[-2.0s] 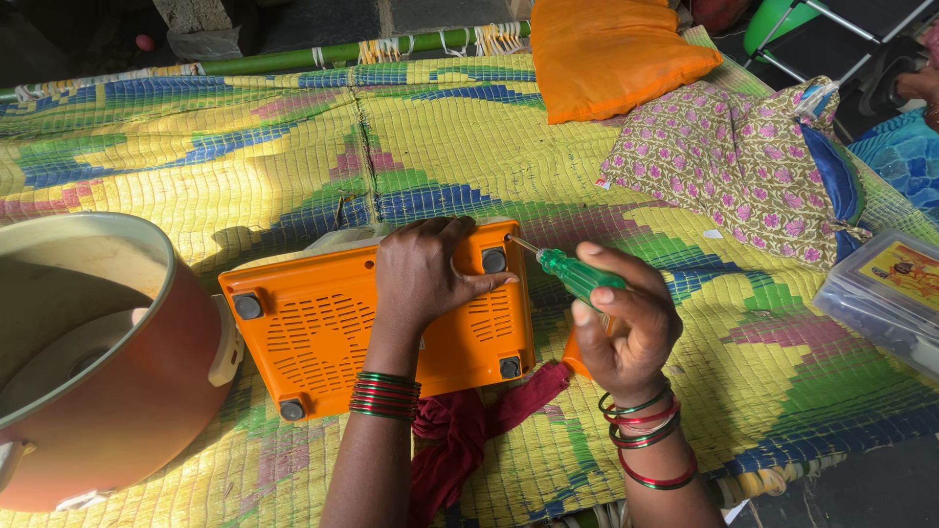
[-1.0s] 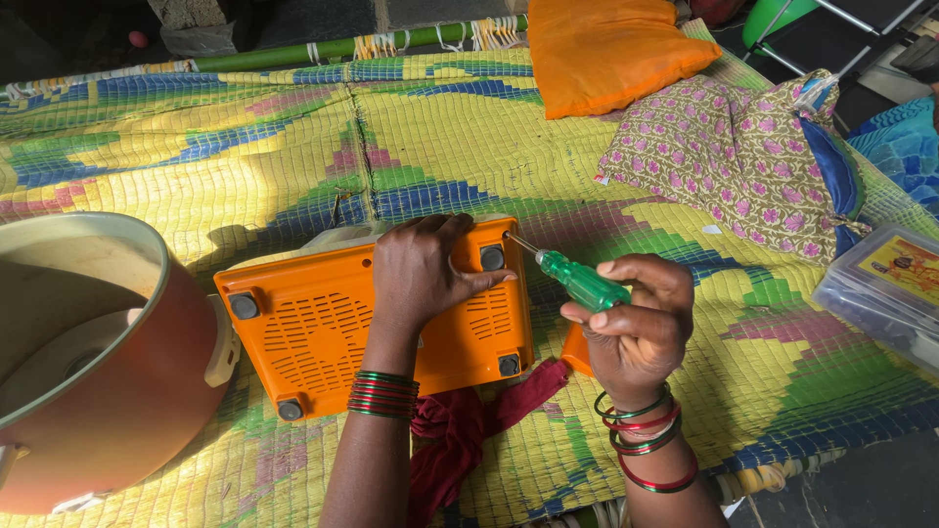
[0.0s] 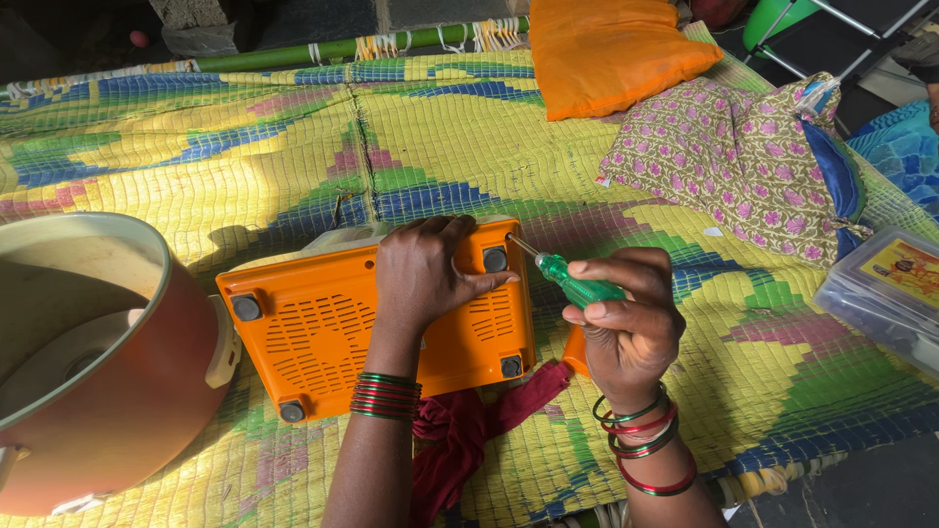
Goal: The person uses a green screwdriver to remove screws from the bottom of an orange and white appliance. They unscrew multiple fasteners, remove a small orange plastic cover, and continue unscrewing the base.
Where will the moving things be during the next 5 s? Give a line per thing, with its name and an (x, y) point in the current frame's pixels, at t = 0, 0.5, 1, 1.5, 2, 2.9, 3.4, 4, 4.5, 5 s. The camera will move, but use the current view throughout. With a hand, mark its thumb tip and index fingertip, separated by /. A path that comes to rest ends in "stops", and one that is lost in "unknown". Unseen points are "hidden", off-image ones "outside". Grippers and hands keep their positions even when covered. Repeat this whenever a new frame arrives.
green screwdriver: (568, 277) (564, 281) (568, 267) (568, 266) (559, 251) (567, 258) (572, 265) (559, 264) (556, 260) (539, 277)
right hand: (556, 306)/(593, 305) (564, 320)/(584, 317) (579, 301)/(594, 288) (588, 285)/(578, 294) (570, 272)/(572, 230) (540, 279)/(556, 255) (534, 275)/(593, 248) (559, 285)/(568, 247) (565, 286)/(585, 257) (547, 319)/(537, 311)

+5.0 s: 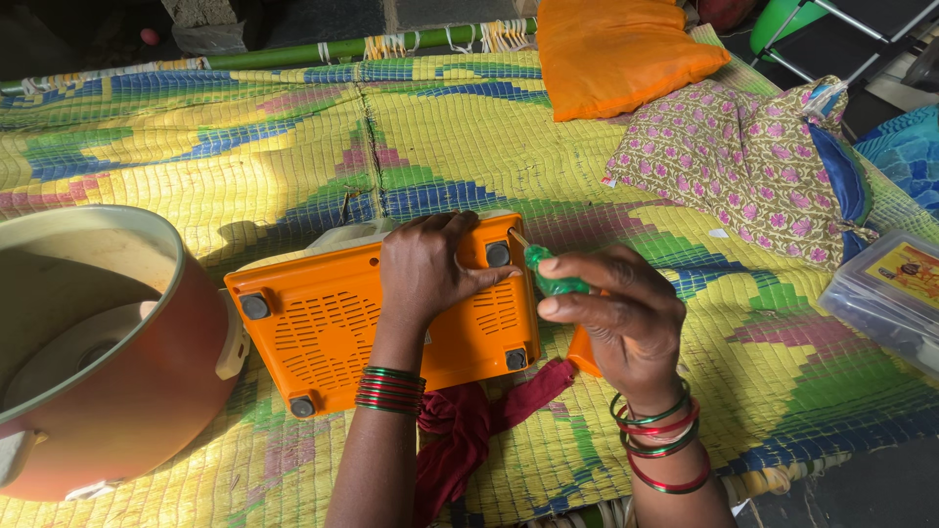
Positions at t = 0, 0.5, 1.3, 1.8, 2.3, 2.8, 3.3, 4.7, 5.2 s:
green screwdriver: (550, 270) (562, 267) (563, 266) (575, 256) (572, 256) (564, 264) (558, 271) (563, 269) (566, 264)
right hand: (558, 311)/(548, 304) (568, 311)/(577, 303) (580, 314)/(591, 304) (581, 284)/(623, 282) (587, 292)/(602, 266) (577, 298)/(568, 296) (561, 309)/(559, 305) (574, 317)/(577, 312) (572, 301)/(586, 305)

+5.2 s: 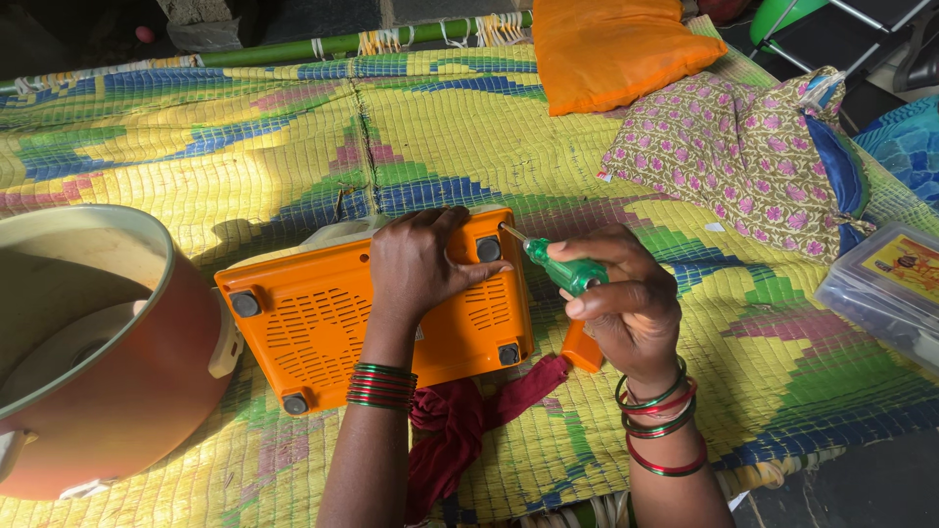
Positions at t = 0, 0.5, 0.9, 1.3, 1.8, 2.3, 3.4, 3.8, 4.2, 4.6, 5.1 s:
green screwdriver: (556, 263) (569, 258) (576, 245) (574, 245) (572, 254) (584, 250) (571, 255) (581, 248) (581, 239) (581, 249) (571, 245)
right hand: (564, 300)/(577, 304) (566, 287)/(614, 295) (565, 289)/(622, 278) (587, 270)/(623, 256) (574, 281)/(612, 271) (580, 273)/(637, 263) (581, 283)/(625, 276) (576, 272)/(649, 268) (598, 265)/(640, 248) (577, 273)/(634, 245) (583, 286)/(600, 274)

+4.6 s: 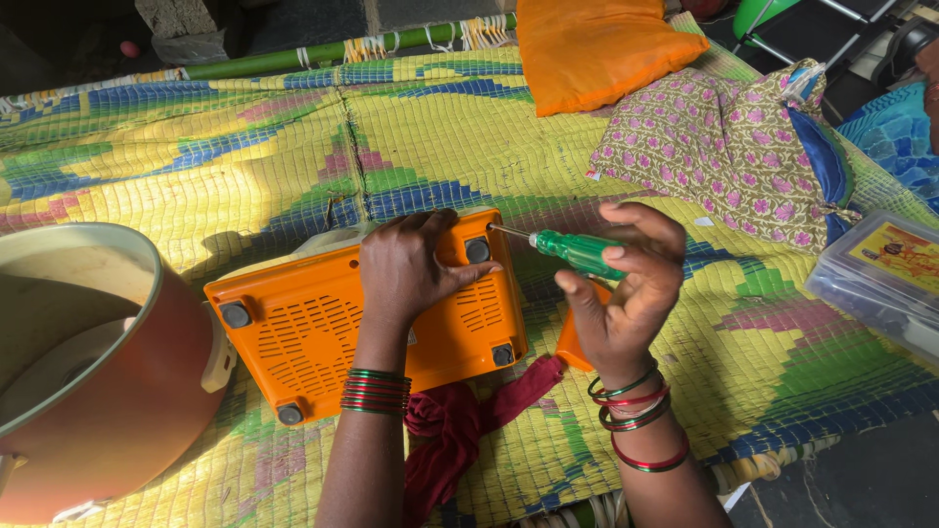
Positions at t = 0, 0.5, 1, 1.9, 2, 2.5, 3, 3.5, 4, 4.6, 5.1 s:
right hand: (563, 272)/(617, 243) (569, 286)/(585, 273) (574, 287)/(596, 293) (588, 274)/(635, 268) (588, 274)/(637, 266) (619, 260)/(616, 237) (567, 272)/(585, 261) (561, 276)/(586, 264) (552, 288)/(581, 261) (545, 282)/(588, 272) (566, 261)/(612, 243)

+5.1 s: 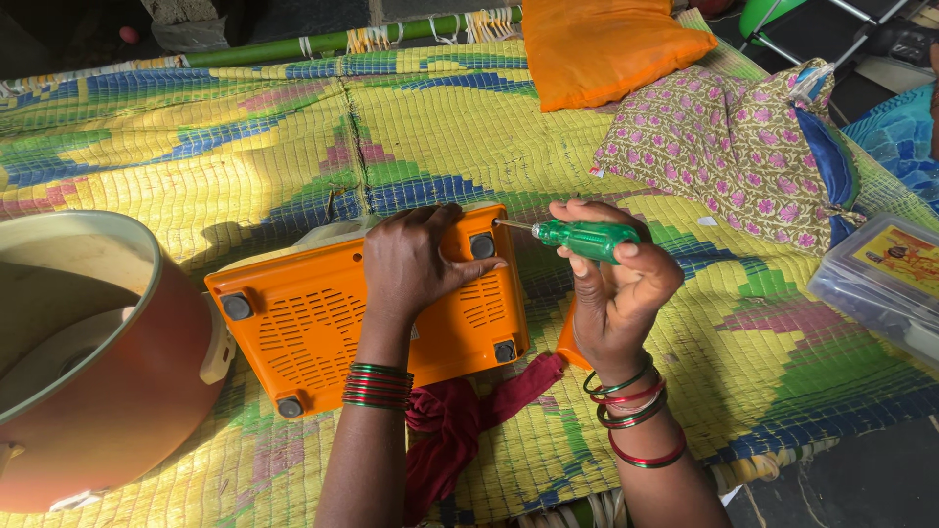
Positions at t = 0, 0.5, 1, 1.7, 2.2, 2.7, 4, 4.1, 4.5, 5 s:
right hand: (572, 259)/(620, 242) (569, 266)/(621, 258) (571, 270)/(618, 264) (584, 259)/(629, 257) (579, 262)/(641, 255) (580, 265)/(651, 258) (575, 261)/(618, 241) (581, 263)/(603, 245) (560, 266)/(587, 254) (571, 259)/(593, 246)

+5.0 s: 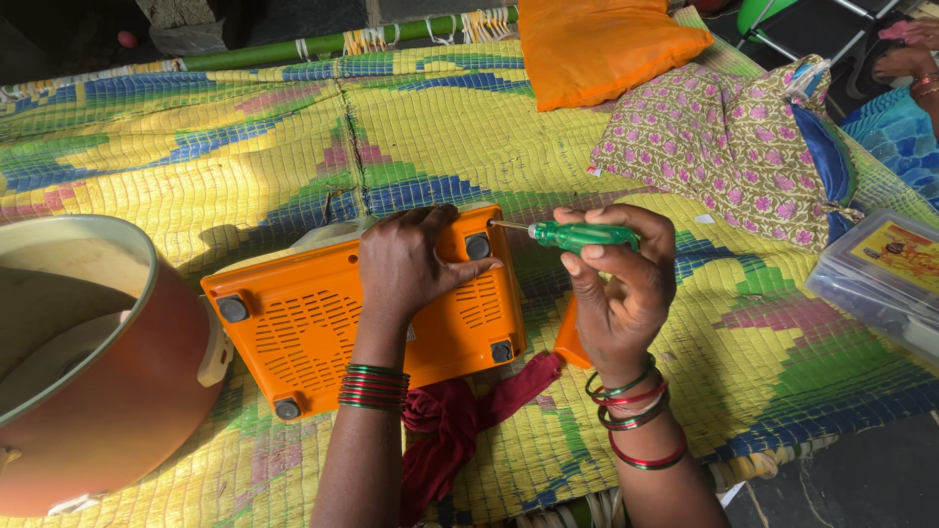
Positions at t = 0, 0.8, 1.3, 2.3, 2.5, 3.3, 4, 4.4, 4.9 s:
green screwdriver: (565, 236) (570, 234) (562, 244) (562, 233) (561, 236) (573, 239) (562, 238) (552, 245) (544, 248)
right hand: (565, 258)/(586, 245) (581, 271)/(594, 240) (559, 284)/(572, 264) (577, 255)/(610, 242) (577, 270)/(601, 253) (569, 258)/(620, 254) (568, 261)/(595, 259) (546, 283)/(579, 259) (546, 282)/(562, 269)

